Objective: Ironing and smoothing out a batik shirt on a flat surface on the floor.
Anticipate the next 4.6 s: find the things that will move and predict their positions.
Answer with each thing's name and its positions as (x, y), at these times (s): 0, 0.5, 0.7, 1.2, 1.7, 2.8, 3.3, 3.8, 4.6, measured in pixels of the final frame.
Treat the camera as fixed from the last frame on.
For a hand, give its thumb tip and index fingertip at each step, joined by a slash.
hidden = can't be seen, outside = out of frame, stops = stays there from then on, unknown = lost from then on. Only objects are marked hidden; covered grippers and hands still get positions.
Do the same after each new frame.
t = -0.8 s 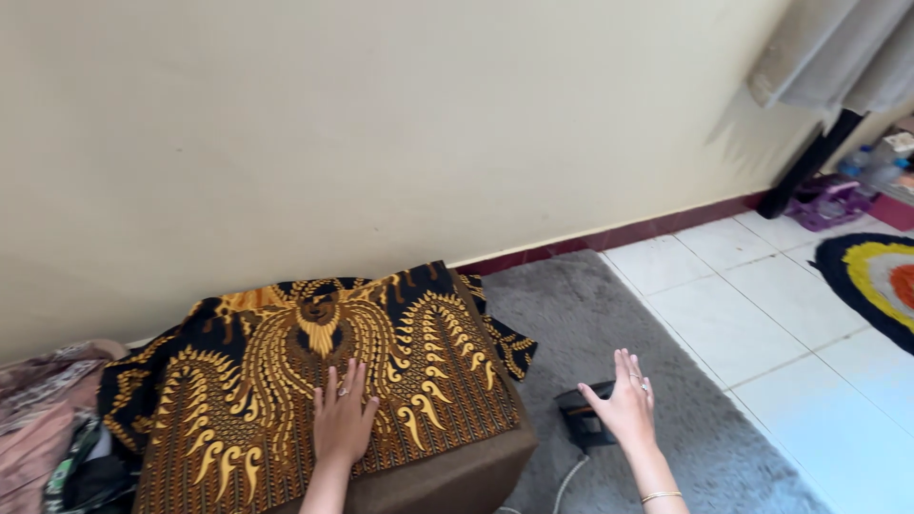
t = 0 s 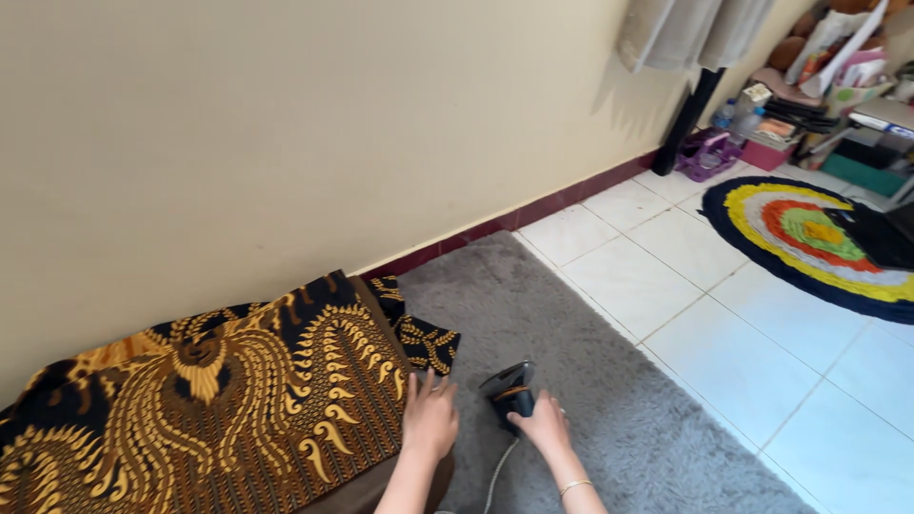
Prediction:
dark blue and chrome clothes iron: (510, 395) (505, 392) (500, 394) (478, 394) (420, 400) (265, 464) (231, 446) (236, 484) (233, 447)
left hand: (454, 407)/(452, 385) (462, 415)/(455, 418) (463, 416)/(454, 413) (450, 403)/(433, 364) (335, 416)/(323, 377) (215, 487)/(200, 451) (203, 490)/(190, 454) (192, 490)/(187, 458) (194, 483)/(184, 444)
right hand: (509, 416)/(540, 396) (503, 407)/(519, 402) (500, 410)/(510, 402) (480, 380)/(490, 382) (404, 364)/(425, 372) (241, 416)/(272, 431) (205, 401)/(240, 414) (211, 435)/(246, 437) (205, 403)/(241, 411)

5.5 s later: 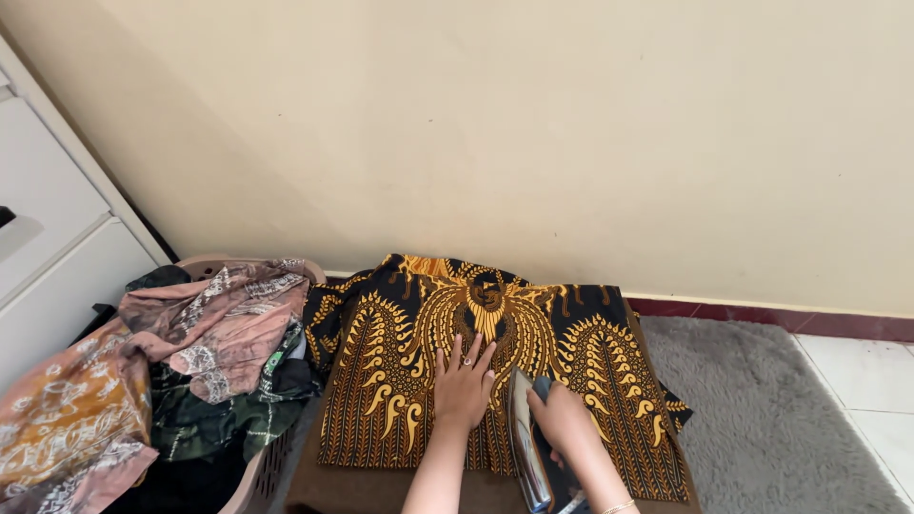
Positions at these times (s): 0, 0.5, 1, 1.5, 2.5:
dark blue and chrome clothes iron: (537, 443) (531, 395) (532, 391) (543, 434) (533, 375)
right hand: (529, 389)/(547, 404) (522, 345)/(538, 367) (524, 345)/(539, 359) (535, 390)/(553, 402) (523, 329)/(540, 347)

